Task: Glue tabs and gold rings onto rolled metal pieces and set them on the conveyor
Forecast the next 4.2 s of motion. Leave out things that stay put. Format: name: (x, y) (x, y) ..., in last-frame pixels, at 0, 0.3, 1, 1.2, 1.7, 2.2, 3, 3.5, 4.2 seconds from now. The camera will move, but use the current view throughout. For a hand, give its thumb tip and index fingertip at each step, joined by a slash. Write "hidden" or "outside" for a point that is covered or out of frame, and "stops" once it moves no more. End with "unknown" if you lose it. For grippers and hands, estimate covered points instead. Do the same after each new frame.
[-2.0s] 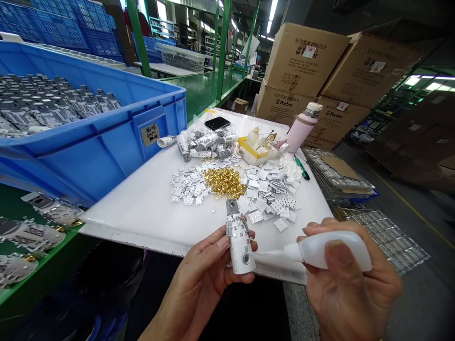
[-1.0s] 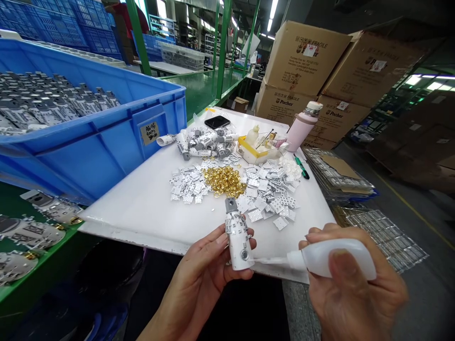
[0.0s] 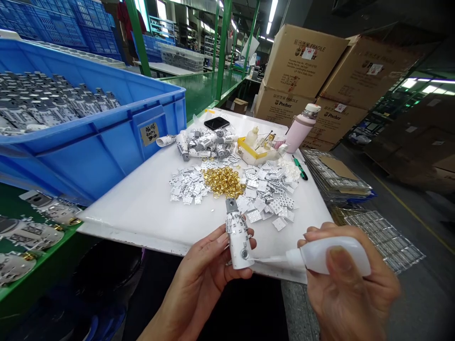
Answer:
white and grey rolled metal piece: (238, 237) (234, 235) (204, 224) (203, 230) (213, 230) (222, 235) (228, 239) (225, 233) (222, 229)
white glue squeeze bottle: (330, 256) (329, 206) (313, 209) stops
small gold ring: hidden hidden hidden hidden (239, 211) (243, 225) (249, 233) (257, 232) (246, 243)
left hand: (231, 235)/(248, 225) (226, 231)/(240, 219) (203, 226)/(198, 206) (201, 229)/(197, 209) (210, 227)/(212, 206) (218, 231)/(219, 209) (225, 236)/(225, 214) (222, 232)/(220, 212) (220, 227)/(216, 210)
right hand: (328, 244)/(311, 245) (336, 213)/(318, 212) (265, 202)/(261, 200) (233, 193)/(229, 199) (239, 216)/(241, 208) (246, 228)/(241, 225) (253, 237)/(247, 227) (261, 227)/(253, 232) (248, 247)/(243, 240)

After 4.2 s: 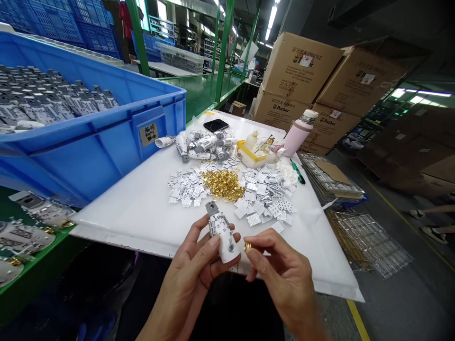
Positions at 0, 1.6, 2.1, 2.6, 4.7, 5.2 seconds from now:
white and grey rolled metal piece: (223, 233) hidden (215, 221) (214, 222) (223, 215) (224, 220)
small gold ring: (247, 247) hidden (219, 238) hidden hidden (236, 238)

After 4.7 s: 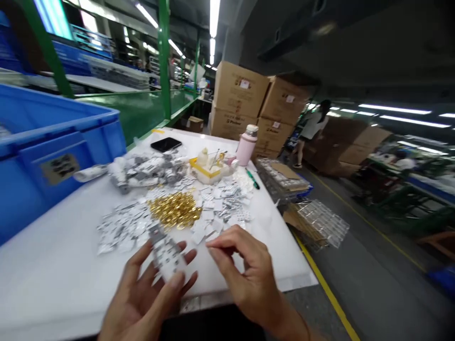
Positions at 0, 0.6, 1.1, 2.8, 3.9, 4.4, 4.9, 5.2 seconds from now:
white and grey rolled metal piece: (168, 256) (169, 262) (167, 262) (182, 287) (185, 286) stops
white glue squeeze bottle: (266, 206) (266, 206) (266, 206) (249, 272) (257, 280) (256, 281) (266, 286) (259, 291)
small gold ring: hidden (184, 280) (185, 282) (172, 321) (175, 319) stops
left hand: (186, 264)/(158, 240) (164, 270)/(155, 249) (164, 266)/(157, 246) (181, 277)/(187, 258) (185, 272)/(190, 258) stops
right hand: (216, 252)/(209, 253) (189, 289)/(180, 278) (230, 266)/(230, 246) (245, 262)/(242, 260) (256, 272)/(251, 265) (253, 271)/(248, 267) (264, 275)/(257, 270) (254, 281)/(251, 273)

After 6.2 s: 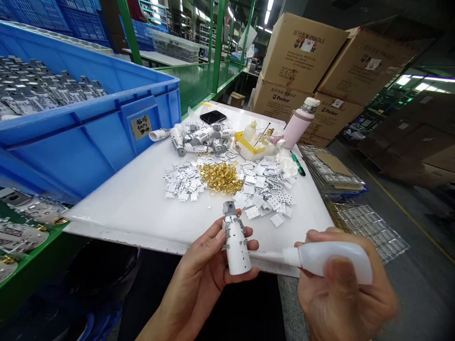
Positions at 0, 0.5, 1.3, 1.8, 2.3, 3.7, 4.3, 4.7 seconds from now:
white and grey rolled metal piece: (235, 241) (236, 241) (236, 241) (236, 239) (236, 239) (225, 235) (231, 236) (237, 239)
white glue squeeze bottle: (331, 261) (327, 265) (330, 271) (337, 277) (331, 271) (316, 204) stops
small gold ring: hidden hidden hidden hidden hidden (219, 257) (225, 259) (233, 262)
white patterned square tab: hidden hidden hidden hidden hidden (278, 203) (258, 224) (264, 223)
left hand: (229, 229)/(238, 212) (231, 230)/(240, 212) (230, 231)/(238, 214) (229, 228)/(237, 212) (231, 230)/(239, 214) (223, 227)/(223, 216) (231, 227)/(234, 219) (240, 231)/(240, 222)
right hand: (333, 251)/(312, 246) (324, 253)/(308, 246) (328, 261)/(313, 253) (341, 271)/(317, 258) (329, 259)/(313, 253) (281, 208)/(280, 207) (266, 231)/(263, 226) (268, 230)/(267, 232)

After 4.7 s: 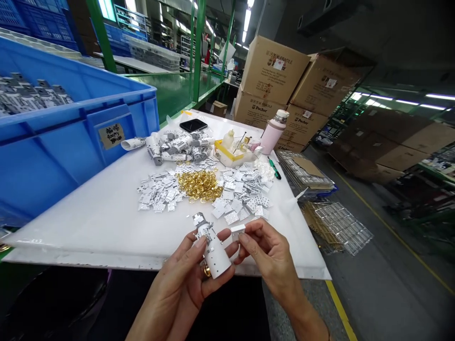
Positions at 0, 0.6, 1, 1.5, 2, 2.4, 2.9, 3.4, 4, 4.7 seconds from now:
white and grey rolled metal piece: (212, 247) (217, 253) (216, 258) (217, 260) (214, 258) (196, 253) (174, 252) (170, 239) (199, 248) (205, 245)
white patterned square tab: (238, 228) (229, 243) (221, 258) (221, 263) (216, 273) (202, 275) (178, 274) (173, 259) (203, 271) (197, 264)
white patterned square tab: hidden hidden hidden hidden hidden hidden hidden (204, 220) (218, 231) (215, 244)
left hand: (214, 239)/(216, 230) (216, 242)/(227, 236) (215, 243)/(226, 241) (218, 245)/(232, 241) (215, 246)/(227, 242) (203, 265)/(207, 231) (177, 265)/(185, 235) (169, 249)/(183, 216) (202, 260)/(208, 225) (205, 252)/(211, 233)
right hand: (241, 234)/(242, 237) (249, 255)/(240, 244) (244, 266)/(223, 257) (244, 271)/(222, 267) (244, 294)/(219, 280) (226, 214)/(218, 215) (198, 164)/(201, 165) (213, 216)/(220, 220) (224, 231)/(215, 236) (230, 252)/(215, 241)

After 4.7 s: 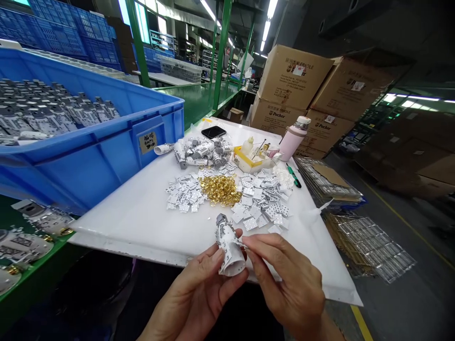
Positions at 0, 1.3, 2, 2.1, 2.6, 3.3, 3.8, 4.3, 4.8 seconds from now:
white and grey rolled metal piece: (230, 246) (229, 250) (229, 251) (230, 251) (232, 250) (231, 251) (230, 249) (239, 232) (239, 229)
white patterned square tab: (223, 263) (226, 265) (226, 270) (227, 270) (227, 270) (229, 269) (228, 271) (230, 251) (229, 245)
white patterned square tab: (242, 246) (239, 251) (239, 258) (240, 258) (244, 253) (242, 256) (243, 262) (246, 252) (240, 247)
left hand: (230, 253)/(235, 236) (229, 255)/(234, 237) (229, 255)/(238, 238) (230, 256)/(238, 238) (233, 257)/(241, 236) (232, 255)/(239, 236) (237, 258)/(241, 230) (233, 248)/(223, 240) (232, 244)/(225, 247)
right hand: (256, 256)/(243, 242) (259, 266)/(238, 253) (260, 279)/(238, 264) (259, 279)/(237, 264) (263, 267)/(249, 255) (263, 271)/(243, 256) (257, 273)/(248, 267) (248, 258)/(247, 227) (244, 262)/(252, 223)

